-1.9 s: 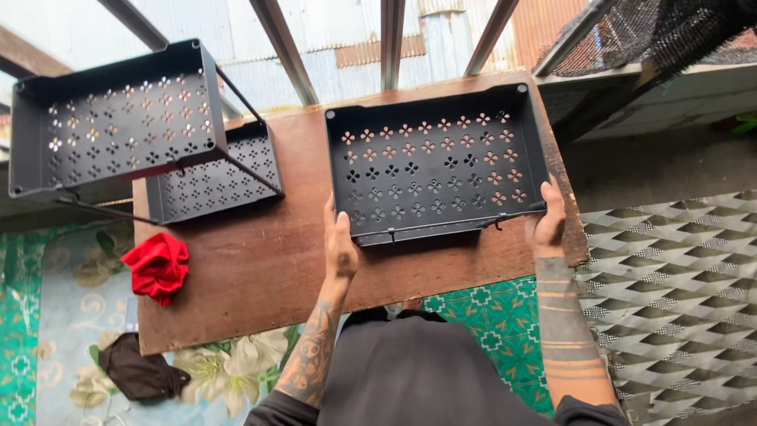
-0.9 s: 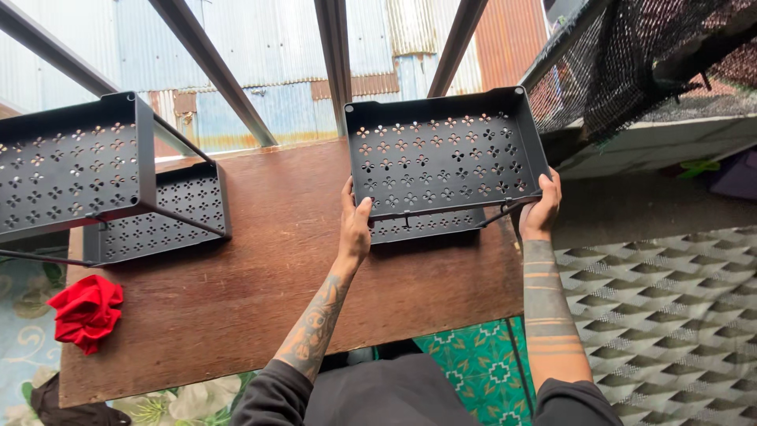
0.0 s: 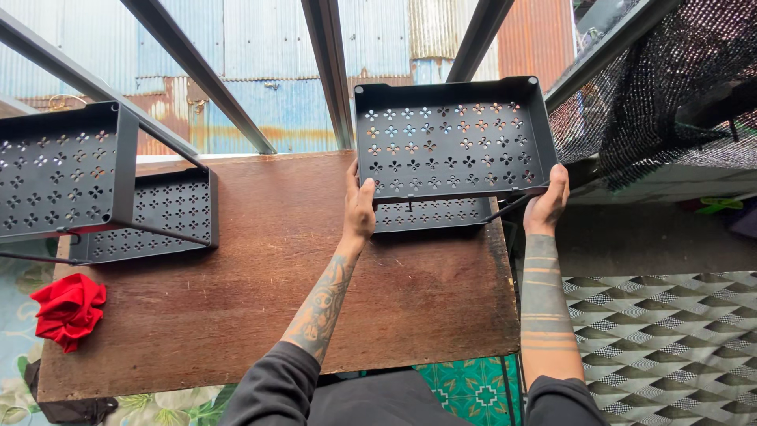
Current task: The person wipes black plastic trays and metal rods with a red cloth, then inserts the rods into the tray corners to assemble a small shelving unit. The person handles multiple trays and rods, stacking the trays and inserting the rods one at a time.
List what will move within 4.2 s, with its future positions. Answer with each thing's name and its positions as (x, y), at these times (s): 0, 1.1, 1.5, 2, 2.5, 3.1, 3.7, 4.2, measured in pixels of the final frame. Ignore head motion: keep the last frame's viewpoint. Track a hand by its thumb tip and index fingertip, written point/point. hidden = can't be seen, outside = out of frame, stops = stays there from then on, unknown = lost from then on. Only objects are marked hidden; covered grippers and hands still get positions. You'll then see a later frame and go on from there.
black two-tier shelf unit: (450, 151) (478, 153) stops
black perforated tray with hooks: (50, 174) (50, 174) (50, 174) (47, 180) (150, 214) (105, 252) (133, 246) (145, 249)
black perforated tray: (151, 219) (151, 219) (151, 219) (175, 231) (261, 251) (261, 242) stops
black metal rod: (38, 258) (38, 258) (38, 258) (16, 265) hidden hidden hidden hidden
black metal rod: (172, 234) (172, 234) (172, 234) (152, 254) (239, 281) (286, 279) stops
left hand: (367, 179)/(363, 158) (329, 250)/(301, 225) (161, 291)/(146, 275) outside (72, 277)/(76, 265) (87, 307)/(101, 301) (113, 307)/(124, 300) (120, 314)/(134, 309)
right hand: (562, 171)/(549, 157) (411, 251)/(422, 235) (232, 263)/(245, 227) (178, 229)/(181, 214) (257, 280)/(257, 254) (42, 342)/(7, 323) (66, 323)/(27, 308) (70, 332)/(31, 320)

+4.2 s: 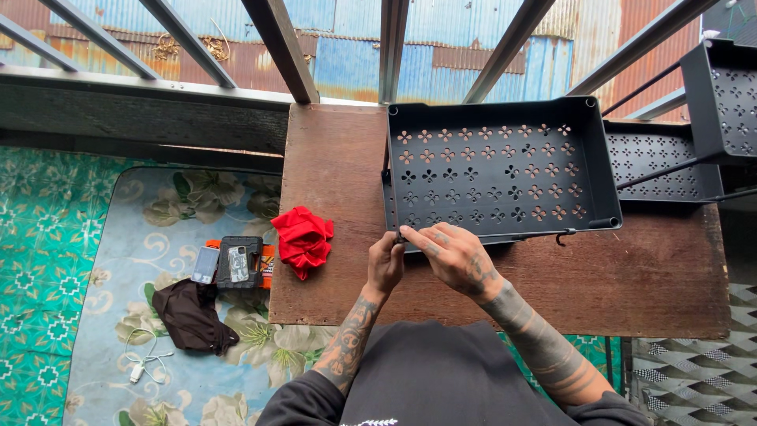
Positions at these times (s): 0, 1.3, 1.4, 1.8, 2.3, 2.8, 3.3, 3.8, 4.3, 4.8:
black perforated tray with hooks: (497, 173) (515, 171) (515, 171) (515, 171) (515, 171) (515, 171) (515, 171) (515, 171) (515, 181) (483, 191)
black metal rod: hidden (428, 285) (448, 289) (527, 278) (624, 238) hidden hidden hidden hidden hidden
left hand: (401, 242)/(403, 239) (399, 281)/(398, 282) (418, 294)/(416, 293) (495, 298)/(494, 290) (591, 249)/(587, 233) (619, 234)/(622, 214) (601, 241)/(602, 223) (555, 275)/(559, 259) (597, 268)/(613, 246) (562, 269)/(570, 263)
right hand: (425, 244)/(405, 225) (463, 294)/(458, 284) (484, 292)/(479, 285) (555, 270)/(551, 270) (654, 236)/(649, 233) (664, 209)/(670, 198) (633, 224)/(639, 211) (591, 256)/(597, 242) (562, 235)/(558, 220) (547, 261)/(529, 249)

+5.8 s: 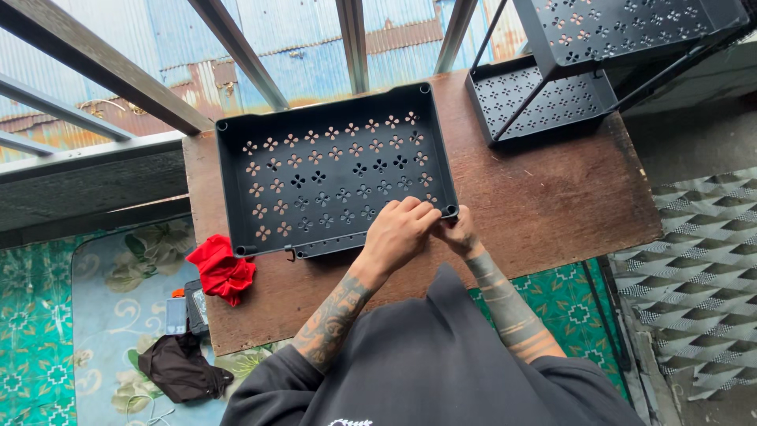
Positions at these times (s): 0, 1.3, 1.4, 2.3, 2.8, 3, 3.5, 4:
black perforated tray with hooks: (334, 172) (338, 188) (339, 190) (370, 221) (385, 232) (385, 236) (389, 243) (427, 237)
black metal rod: hidden (484, 229) (479, 234) (473, 210) (484, 215) (485, 216) (487, 218) (521, 239)
black metal rod: hidden hidden hidden (271, 202) (282, 211) (289, 212) (299, 220) (288, 222)
left hand: (428, 228)/(432, 219) (434, 230)/(438, 228) (433, 232)/(440, 226) (245, 223)/(230, 215) (293, 243)/(299, 231) (300, 249)/(303, 236) (306, 250)/(312, 245) (292, 246)/(308, 244)
right hand: (431, 219)/(435, 226) (478, 205)/(481, 208) (467, 207)/(471, 199) (460, 206)/(456, 191) (470, 215)/(466, 197) (470, 215)/(466, 200) (479, 220)/(471, 204) (511, 221)/(505, 211)

